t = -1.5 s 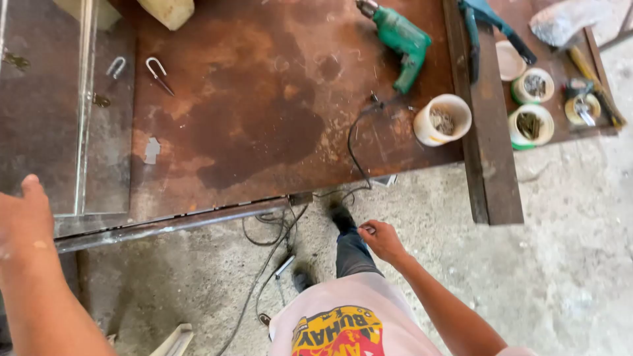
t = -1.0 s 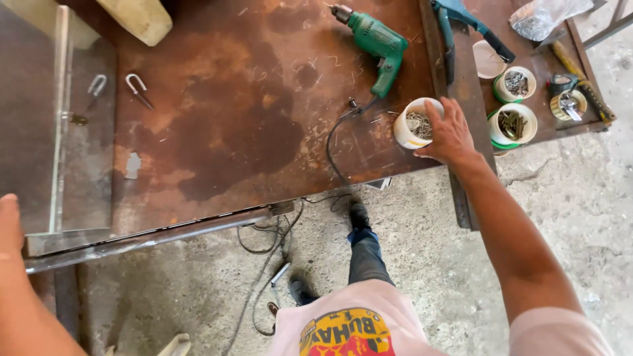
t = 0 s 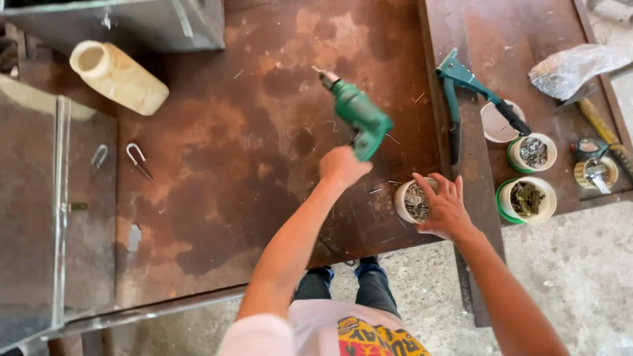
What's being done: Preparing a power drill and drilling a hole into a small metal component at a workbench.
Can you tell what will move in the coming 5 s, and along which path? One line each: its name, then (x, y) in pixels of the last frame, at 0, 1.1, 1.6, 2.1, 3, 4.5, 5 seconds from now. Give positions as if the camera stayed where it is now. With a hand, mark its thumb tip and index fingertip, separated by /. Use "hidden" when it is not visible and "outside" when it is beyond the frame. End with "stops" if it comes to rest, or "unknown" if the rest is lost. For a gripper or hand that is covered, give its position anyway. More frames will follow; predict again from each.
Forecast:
green power drill: (360, 112) (193, 188) stops
white plastic tub of rivets: (415, 201) (309, 78) (311, 66) (289, 97) (280, 91) (278, 100) (281, 95)
round white plastic lid: (501, 121) (501, 121) (508, 125) (517, 6) (317, 59) (332, 121) (332, 121)
clear plastic bag of rivets: (574, 69) (574, 69) (574, 69) (574, 69) (574, 69) (293, 39) (289, 55)
left hand: (366, 168)/(349, 164) (252, 83)/(235, 70) (285, 73)/(277, 74) (270, 101)/(274, 113) (257, 95)/(258, 95) (257, 105)/(260, 106) (303, 106)/(302, 107)
right hand: (419, 230)/(416, 173) (305, 104)/(311, 43) (522, 114)/(533, 116) (506, 24)/(507, 18) (314, 66)/(319, 55) (315, 22)/(316, 20) unknown

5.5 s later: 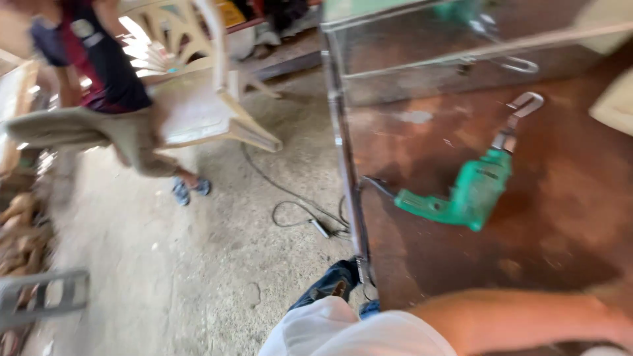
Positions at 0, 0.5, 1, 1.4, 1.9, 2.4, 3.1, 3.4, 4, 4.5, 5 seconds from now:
white plastic tub of rivets: (627, 300) outside outside outside (626, 292) (622, 291) (632, 291) (605, 291) (569, 259) (574, 207) (622, 167)
round white plastic lid: (568, 341) (568, 341) outside outside outside outside outside outside (611, 283) (618, 215) outside
left hand: outside (632, 328)/outside outside outside outside outside outside/(606, 263) (632, 251)/outside (585, 238)/(598, 209) (523, 197)/(515, 163) (479, 194)/(473, 150)
right hand: (566, 202)/(564, 189) outside outside outside outside outside (628, 297)/outside outside (607, 257)/outside (583, 191)/outside outside

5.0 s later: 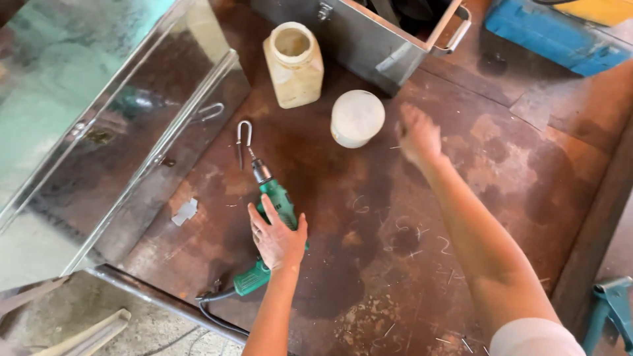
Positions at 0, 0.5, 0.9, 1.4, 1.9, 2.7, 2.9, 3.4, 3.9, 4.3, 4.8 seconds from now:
bunch of loose metal rivet stems: (464, 350) (464, 350) (464, 350) (464, 350) (464, 350) (464, 350) (469, 347) (481, 318) (462, 348) (467, 350) (468, 354)
left hand: (302, 219)/(263, 197) (299, 218)/(262, 194) (304, 212)/(276, 194) (488, 280)/(484, 274) (482, 286)/(470, 276) outside (472, 312)/(466, 309) (464, 294)/(456, 292) (452, 351)/(450, 343) (457, 347)/(453, 347) outside
right hand: (398, 126)/(404, 106) (402, 198)/(410, 177) (427, 206)/(432, 207) (552, 289)/(550, 290) (493, 305)/(497, 303) outside/(461, 332) outside (492, 325)/(508, 321) outside outside outside

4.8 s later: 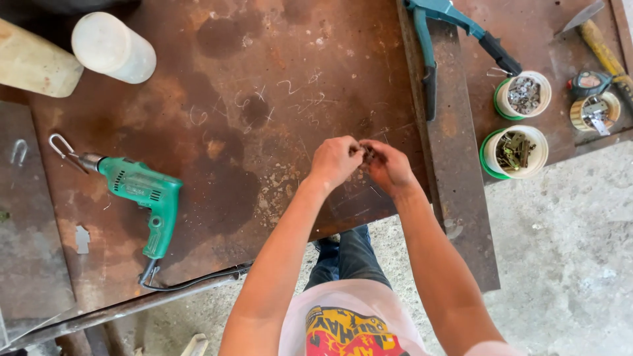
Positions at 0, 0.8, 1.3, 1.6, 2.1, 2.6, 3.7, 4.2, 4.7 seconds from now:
bunch of loose metal rivet stems: (367, 154) (396, 168) (387, 138) (368, 131) (398, 171) (394, 180) (332, 174) (344, 186) (346, 195)
left hand: (359, 156)/(356, 154) (383, 142)/(381, 145) (388, 141)/(383, 143) (370, 123)/(369, 123) (342, 138)/(335, 138) (366, 176)/(362, 174) (334, 185)/(328, 183) (295, 201)/(290, 200) (303, 197)/(302, 200)
right hand: (376, 144)/(364, 139) (390, 167)/(398, 165) (393, 130)/(384, 134) (370, 114)/(367, 123) (394, 168)/(389, 172) (389, 180)/(393, 178) (326, 161)/(321, 170) (339, 169)/(330, 178) (342, 177)/(335, 185)

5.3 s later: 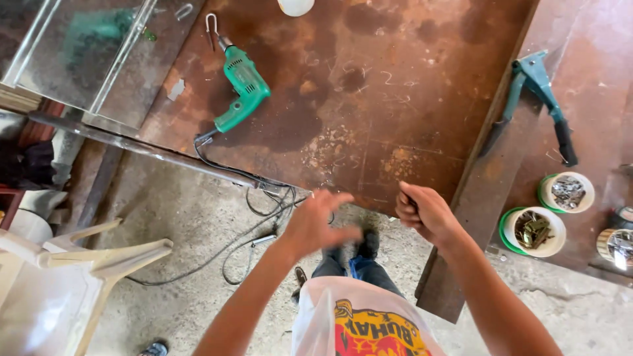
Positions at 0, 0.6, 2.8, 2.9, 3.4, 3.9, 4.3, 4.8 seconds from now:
bunch of loose metal rivet stems: (409, 204) (538, 267) hidden hidden hidden hidden hidden hidden
left hand: (363, 236)/(350, 204) (507, 336)/(536, 310) outside outside outside outside outside outside
right hand: (402, 182)/(405, 200) (549, 239)/(541, 265) outside outside outside outside outside outside

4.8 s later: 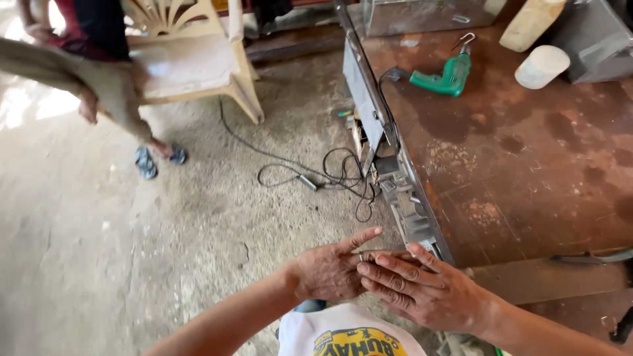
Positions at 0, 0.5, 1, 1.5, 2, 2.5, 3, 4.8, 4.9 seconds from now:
cream square plastic jar: (531, 24) (531, 24) (531, 24) (531, 24) (531, 24) (531, 24) (548, 7) (536, 40) (531, 36)
white and green tub of brass hardware: (543, 340) (543, 340) hidden hidden hidden hidden hidden (571, 349) (569, 287)
left hand: (354, 276)/(367, 270) (395, 150)/(409, 121) (399, 1)/outside outside outside outside outside (537, 42)/(528, 38) (533, 41)/(526, 37)
right hand: (386, 298)/(363, 274) (392, 157)/(419, 125) (462, 90)/(486, 66) (462, 43)/(490, 28) outside (548, 9)/(580, 3) (549, 3)/outside outside (554, 324)/(546, 330)

